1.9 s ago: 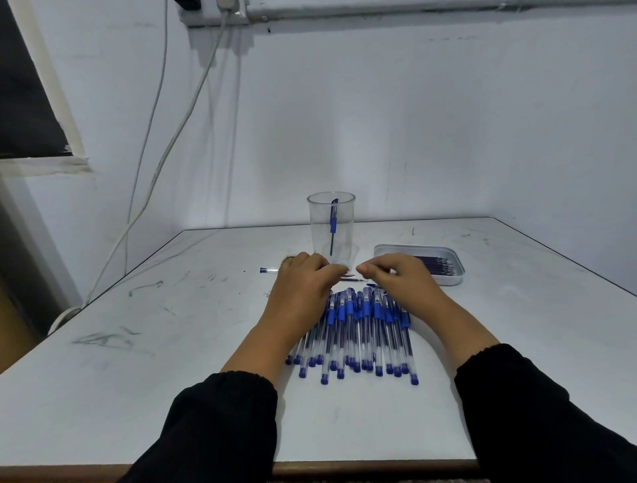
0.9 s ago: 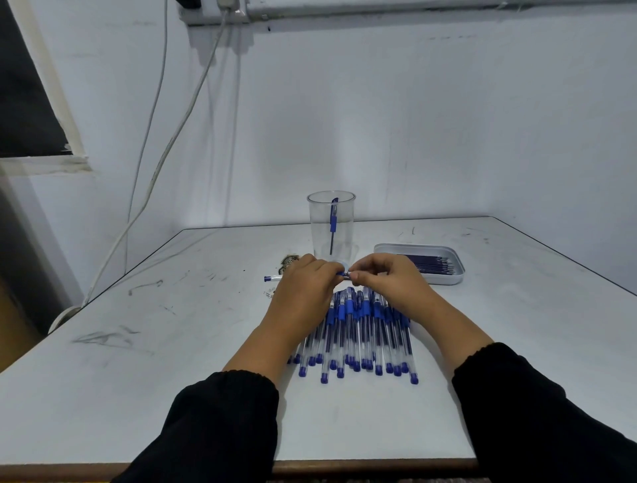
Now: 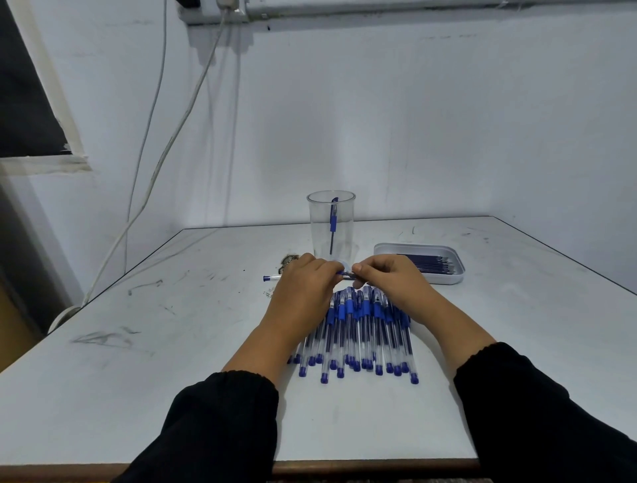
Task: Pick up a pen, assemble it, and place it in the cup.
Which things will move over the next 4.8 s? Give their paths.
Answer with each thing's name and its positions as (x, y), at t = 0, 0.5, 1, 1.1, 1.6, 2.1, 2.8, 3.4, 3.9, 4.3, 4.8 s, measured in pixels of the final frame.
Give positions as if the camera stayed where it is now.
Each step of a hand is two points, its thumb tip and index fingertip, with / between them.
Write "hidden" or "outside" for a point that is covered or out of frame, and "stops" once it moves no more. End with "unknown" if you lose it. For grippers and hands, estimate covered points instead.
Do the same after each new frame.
clear pen barrel with blue grip: (305, 276) (303, 277) (302, 277) (300, 277) (301, 277) (302, 275) (302, 271) (270, 263) (272, 261) (274, 260) (287, 263)
small metal pen tip cone: (352, 276) (350, 275) hidden hidden hidden (385, 287) stops
thin blue ink refill: hidden hidden (348, 271) (347, 271) (348, 273) (348, 269) (344, 269) (359, 266) (338, 277) (336, 278) (341, 279)
left hand: (336, 278)/(340, 269) (336, 278)/(338, 270) (331, 275)/(333, 268) (331, 275)/(333, 268) (332, 275)/(333, 267) (326, 278)/(336, 262) (322, 272)/(329, 259) (287, 263)/(295, 252) (289, 259)/(295, 246) (291, 257)/(299, 246) (304, 262)/(313, 250)
right hand: (351, 263)/(347, 276) (352, 275)/(351, 269) (387, 277)/(381, 272) (384, 283)/(378, 279) (383, 284)/(376, 280) (376, 261)/(370, 256) (362, 270)/(360, 265) (388, 261)/(385, 262) (360, 266)/(358, 266) (358, 273)/(357, 273) (372, 260)/(369, 262)

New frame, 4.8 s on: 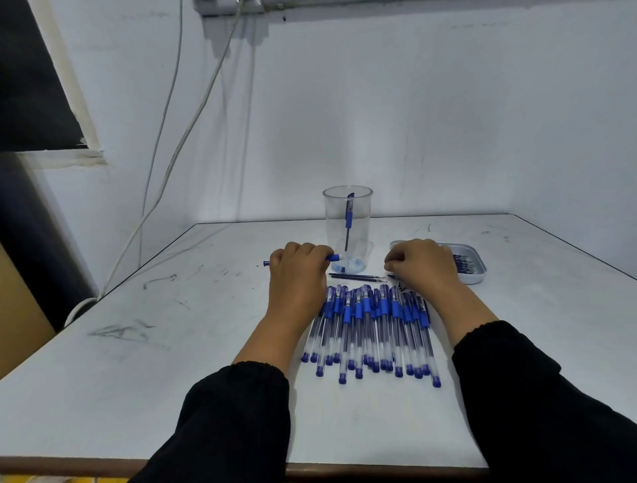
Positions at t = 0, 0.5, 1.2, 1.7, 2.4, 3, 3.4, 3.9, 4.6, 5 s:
clear pen barrel with blue grip: (303, 260) (315, 266) stops
thin blue ink refill: hidden hidden hidden (425, 259) (386, 254) (383, 255) (382, 256) (382, 259) (361, 258) (358, 260)
left hand: (320, 258)/(329, 247) (334, 265)/(342, 255) (335, 265)/(342, 255) (334, 265)/(341, 254) (331, 263)/(338, 251) stops
right hand: (388, 258)/(386, 260) (438, 268)/(432, 269) (439, 268)/(433, 267) (423, 250)/(433, 260) (386, 250)/(377, 255) (386, 250)/(377, 254) (384, 252)/(374, 255) (383, 253)/(374, 257) (384, 245)/(381, 242) (383, 254)/(378, 253)

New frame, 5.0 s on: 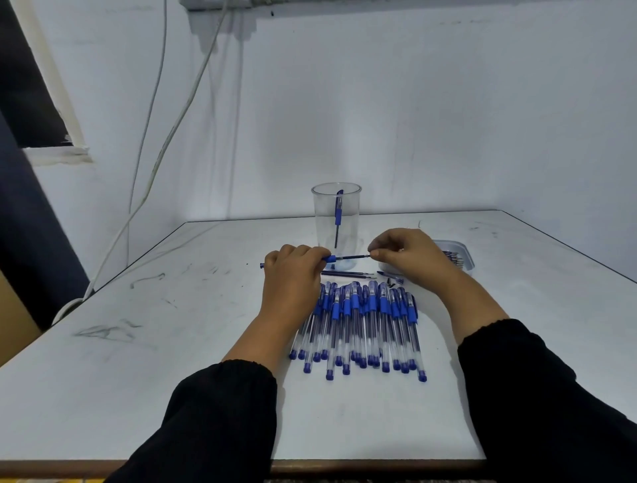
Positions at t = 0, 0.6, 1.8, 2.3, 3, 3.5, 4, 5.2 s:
small metal pen tip cone: (391, 282) (391, 282) (357, 256) stops
right hand: (371, 251)/(367, 249) (382, 262)/(378, 261) (361, 253)/(362, 251) (357, 254)/(358, 252) (353, 244)/(351, 264) (353, 238)/(348, 265) (352, 242)/(348, 257) (397, 271)/(397, 272)

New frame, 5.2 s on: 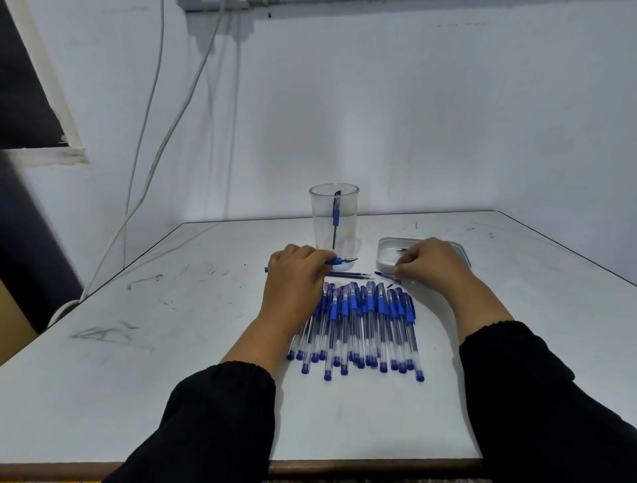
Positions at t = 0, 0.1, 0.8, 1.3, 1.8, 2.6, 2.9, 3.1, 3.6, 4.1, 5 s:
clear pen barrel with blue grip: (306, 265) (305, 265) (302, 265) (298, 260) (301, 259) (307, 263) (307, 265) (309, 266) (335, 241) (348, 185) (339, 228)
clear pen cap with blue clip: (387, 277) (387, 277) (366, 258) (356, 253) (350, 253) (352, 258) (353, 259) (354, 261) (370, 227) (365, 161) (351, 204)
thin blue ink refill: hidden hidden hidden hidden hidden hidden hidden hidden (332, 242) (348, 185) (335, 235)
left hand: (324, 264)/(331, 253) (323, 265)/(330, 255) (321, 266)/(327, 254) (317, 264)/(323, 251) (323, 259)/(322, 251) (328, 252)/(329, 255) (327, 250)/(328, 258) (328, 251)/(330, 261) (317, 247)/(316, 243) (341, 211)/(305, 186) (333, 240)/(308, 218)
right hand: (394, 271)/(394, 272) (398, 279)/(394, 280) (374, 263)/(370, 254) (367, 259)/(361, 248) (357, 260)/(355, 245) (359, 265)/(358, 252) (359, 266)/(356, 253) (359, 268)/(356, 254) (381, 228)/(378, 217) (373, 154)/(369, 146) (389, 222)/(382, 226)

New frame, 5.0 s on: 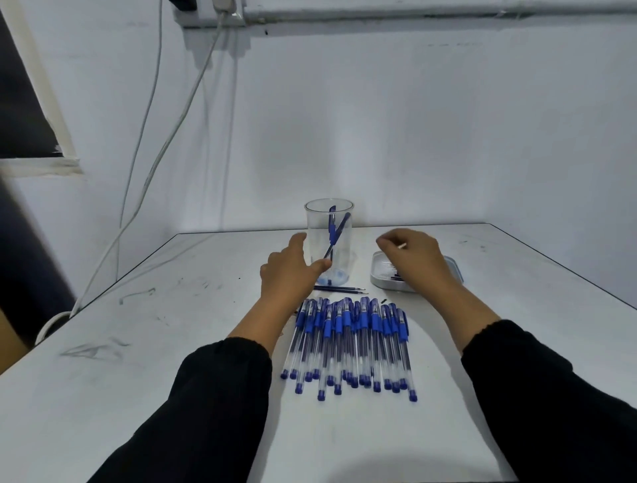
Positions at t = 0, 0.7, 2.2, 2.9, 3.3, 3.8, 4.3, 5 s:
clear pen barrel with blue grip: (293, 345) (292, 344) (289, 307) (287, 301) (287, 298) (299, 291) (307, 290) (307, 290)
clear pen cap with blue clip: hidden hidden (331, 286) (365, 278) (387, 292) stops
small metal pen tip cone: hidden hidden hidden hidden (332, 282) (343, 286) (353, 288) (352, 287)
left hand: (327, 256)/(303, 233) (317, 298)/(299, 307) (330, 283)/(333, 281) (332, 276)/(332, 276) (320, 282)/(325, 277) (324, 288)/(332, 276) (332, 292)/(340, 280) (332, 291)/(339, 279)
right hand: (383, 238)/(376, 242) (386, 288)/(383, 292) (354, 282)/(348, 262) (377, 279)/(373, 276) (399, 287)/(395, 289) (380, 270)/(374, 271) (353, 285)/(351, 286) (351, 284)/(347, 280)

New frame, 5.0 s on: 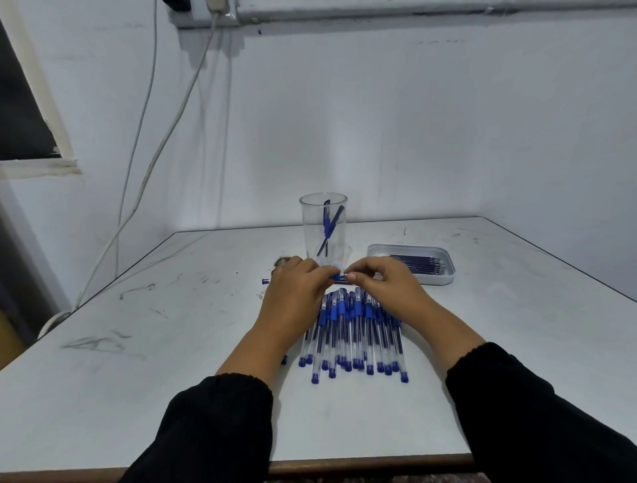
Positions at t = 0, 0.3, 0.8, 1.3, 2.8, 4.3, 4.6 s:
clear pen barrel with blue grip: (303, 280) (302, 280) (303, 279) (300, 279) (304, 279) (272, 269) (273, 269)
small metal pen tip cone: (346, 277) (347, 277) (349, 276) (362, 267) hidden hidden hidden
thin blue ink refill: hidden hidden hidden (345, 273) (346, 276) (336, 282) (336, 286)
left hand: (326, 282)/(334, 269) (327, 281)/(334, 268) (328, 279)/(334, 267) (323, 277)/(330, 264) (320, 278)/(329, 268) (286, 265)/(296, 250) (286, 267)/(296, 251)
right hand: (345, 274)/(341, 270) (346, 271)/(342, 272) (349, 276)/(348, 269) (365, 269)/(362, 260) (351, 282)/(350, 273) (355, 275)/(356, 272) (354, 275)/(355, 272)

